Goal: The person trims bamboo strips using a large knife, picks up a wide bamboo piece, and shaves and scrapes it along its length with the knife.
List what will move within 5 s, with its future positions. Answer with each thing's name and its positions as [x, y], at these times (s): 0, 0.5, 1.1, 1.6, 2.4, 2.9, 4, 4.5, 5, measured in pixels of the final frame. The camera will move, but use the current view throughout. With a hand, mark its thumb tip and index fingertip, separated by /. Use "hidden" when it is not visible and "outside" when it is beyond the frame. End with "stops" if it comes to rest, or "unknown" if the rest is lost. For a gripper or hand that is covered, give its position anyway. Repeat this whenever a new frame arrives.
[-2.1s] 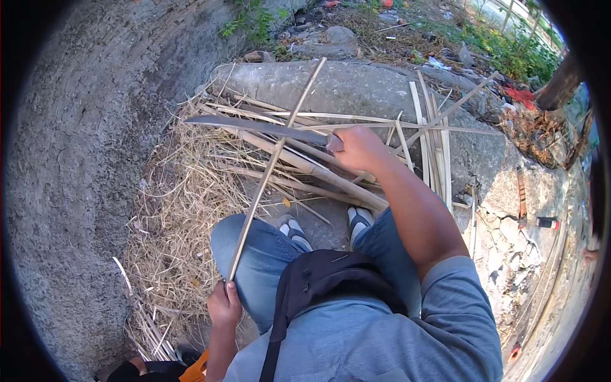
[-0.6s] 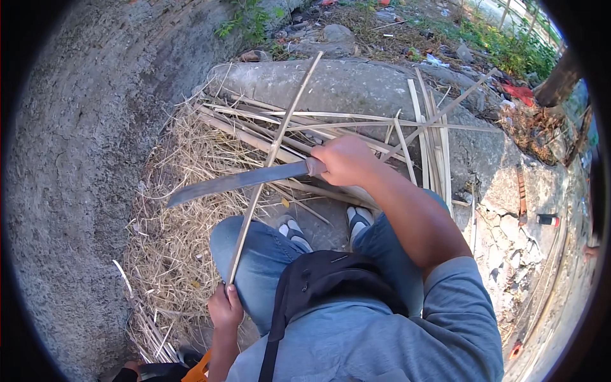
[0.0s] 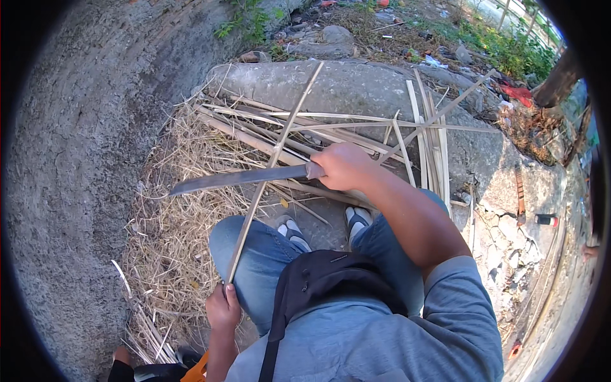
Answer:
large knife with wooden handle: [263, 175] [279, 124] [286, 113] [281, 121] [279, 121] [261, 160] [292, 104] [262, 172] [267, 137]
right hand: [321, 173]/[323, 166] [331, 154]/[334, 150] [338, 149]/[341, 145] [336, 147]/[339, 143] [335, 149]/[337, 146] [328, 169]/[328, 163] [339, 145]/[345, 141] [325, 172]/[328, 165] [328, 161]/[331, 155]

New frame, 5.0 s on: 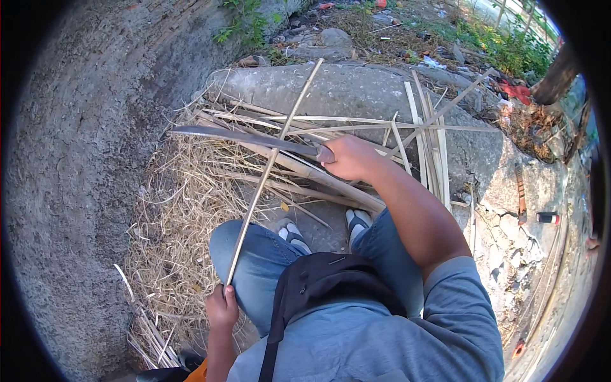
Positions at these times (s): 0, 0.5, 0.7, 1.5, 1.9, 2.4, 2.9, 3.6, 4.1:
large knife with wooden handle: [265, 141] [280, 124] [277, 121] [279, 122] [256, 171] [281, 117] [264, 167] [263, 157] [276, 116]
right hand: [327, 164]/[330, 158] [334, 151]/[339, 147] [332, 154]/[336, 149] [333, 151]/[336, 146] [319, 172]/[321, 166] [333, 150]/[335, 144] [325, 166]/[328, 161] [325, 169]/[329, 163] [332, 148]/[337, 144]

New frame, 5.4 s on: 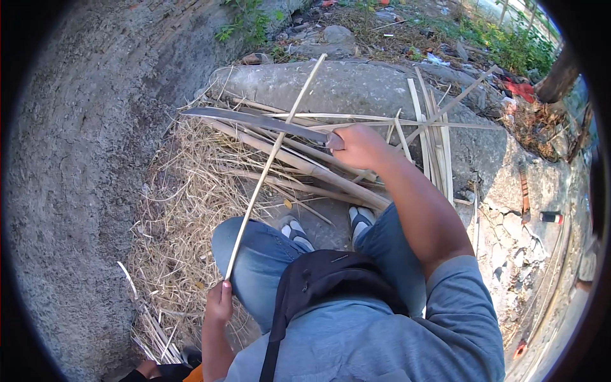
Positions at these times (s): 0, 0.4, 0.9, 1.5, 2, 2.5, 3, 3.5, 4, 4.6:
large knife with wooden handle: [275, 125] [267, 137] [372, 62] [388, 65] [259, 154] [226, 167] [216, 178] [222, 166] [229, 161] [227, 161]
thin bamboo strip: [268, 165] [264, 164] [174, 129] [258, 132] [253, 165] stops
left hand: [226, 283]/[231, 294] [227, 284]/[231, 296] [170, 254]/[173, 266] [242, 178]/[239, 167] [306, 188]/[305, 177] [260, 175]/[272, 170] [230, 176]/[241, 178] [231, 166]/[241, 167] [238, 164]/[248, 167] [240, 162]/[249, 165]
right hand: [335, 152]/[336, 147] [332, 156]/[336, 149] [378, 110]/[385, 116] [380, 98]/[391, 106] [301, 180]/[309, 169] [274, 204]/[265, 182] [420, 181]/[422, 182] [430, 236]/[437, 233] [454, 238]/[456, 240] [443, 239]/[452, 237]

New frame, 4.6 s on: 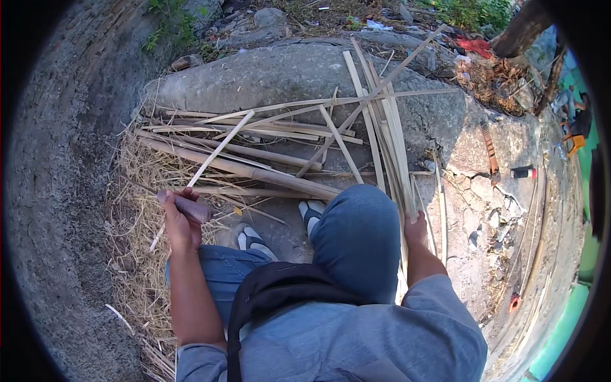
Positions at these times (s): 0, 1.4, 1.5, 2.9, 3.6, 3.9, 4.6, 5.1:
large knife with wooden handle: [159, 195] [148, 174] [141, 169] [145, 156] [149, 163] [151, 165] [167, 160] [187, 119]
wide bamboo strip: [405, 177] [452, 49] [433, 13] [243, 115] [241, 117] [242, 117] [200, 135] [197, 120]
left hand: [171, 192]/[182, 193] [191, 193]/[203, 194] [194, 194]/[205, 193] [188, 191]/[190, 185] [185, 188]/[194, 191] [184, 193]/[194, 191] [183, 192]/[175, 196] [190, 192]/[182, 200]
right hand: [409, 217]/[420, 212] [444, 73]/[438, 65] [419, 26]/[409, 18] [215, 177]/[209, 171] [203, 218]/[193, 202] [204, 218]/[193, 198] [210, 186]/[209, 156] [240, 150]/[242, 126]

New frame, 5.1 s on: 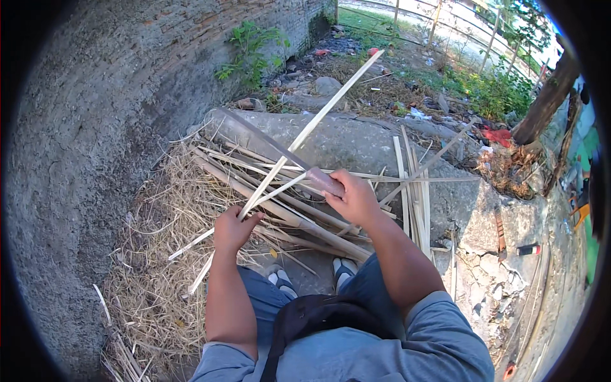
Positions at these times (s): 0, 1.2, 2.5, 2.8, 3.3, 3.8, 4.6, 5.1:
large knife with wooden handle: [289, 156] [274, 166] [271, 160] [254, 194] [278, 153] [279, 158] [263, 190] [267, 188]
wide bamboo strip: [284, 160] [279, 159] [280, 154] [283, 154] [271, 154] [286, 157] [294, 167] [292, 167]
left hand: [262, 217]/[247, 221] [250, 210]/[239, 218] [246, 215]/[240, 219] [245, 212]/[238, 218] [242, 211]/[235, 217] [248, 210]/[240, 215] [258, 212]/[249, 214] [258, 213]/[249, 213]
right hand: [326, 195]/[333, 177] [325, 201]/[329, 196] [336, 193]/[339, 184] [319, 209]/[320, 200] [329, 195]/[333, 187] [337, 194]/[339, 187] [331, 202]/[332, 194] [334, 199]/[336, 192]

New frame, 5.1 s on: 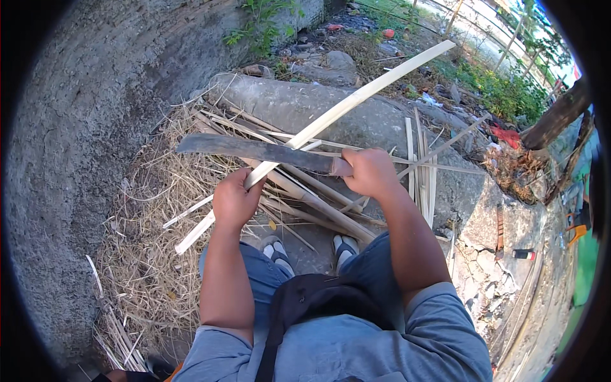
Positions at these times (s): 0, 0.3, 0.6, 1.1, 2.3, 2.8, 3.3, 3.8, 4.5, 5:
large knife with wooden handle: [277, 154] [266, 160] [274, 146] [285, 139] [311, 107] [285, 146] [288, 139] [332, 95] [315, 103] [289, 135]
wide bamboo strip: [307, 134] [302, 136] [301, 138] [296, 137] [296, 132] [302, 140] [303, 140] [307, 135] [292, 115] [299, 133]
left hand: [265, 180]/[255, 180] [262, 180]/[252, 180] [266, 182]/[256, 185] [262, 182]/[252, 184] [257, 183]/[247, 186] [260, 185]/[250, 187] [263, 185]/[252, 186] [266, 185]/[257, 191] [268, 185]/[251, 198] [262, 183]/[253, 192]
right hand: [348, 173]/[351, 165] [333, 182]/[335, 174] [339, 177]/[339, 168] [348, 171]/[349, 165] [356, 161]/[359, 156] [348, 173]/[352, 167] [344, 176]/[347, 169] [363, 157]/[369, 152] [355, 162]/[360, 155] [346, 173]/[352, 165]

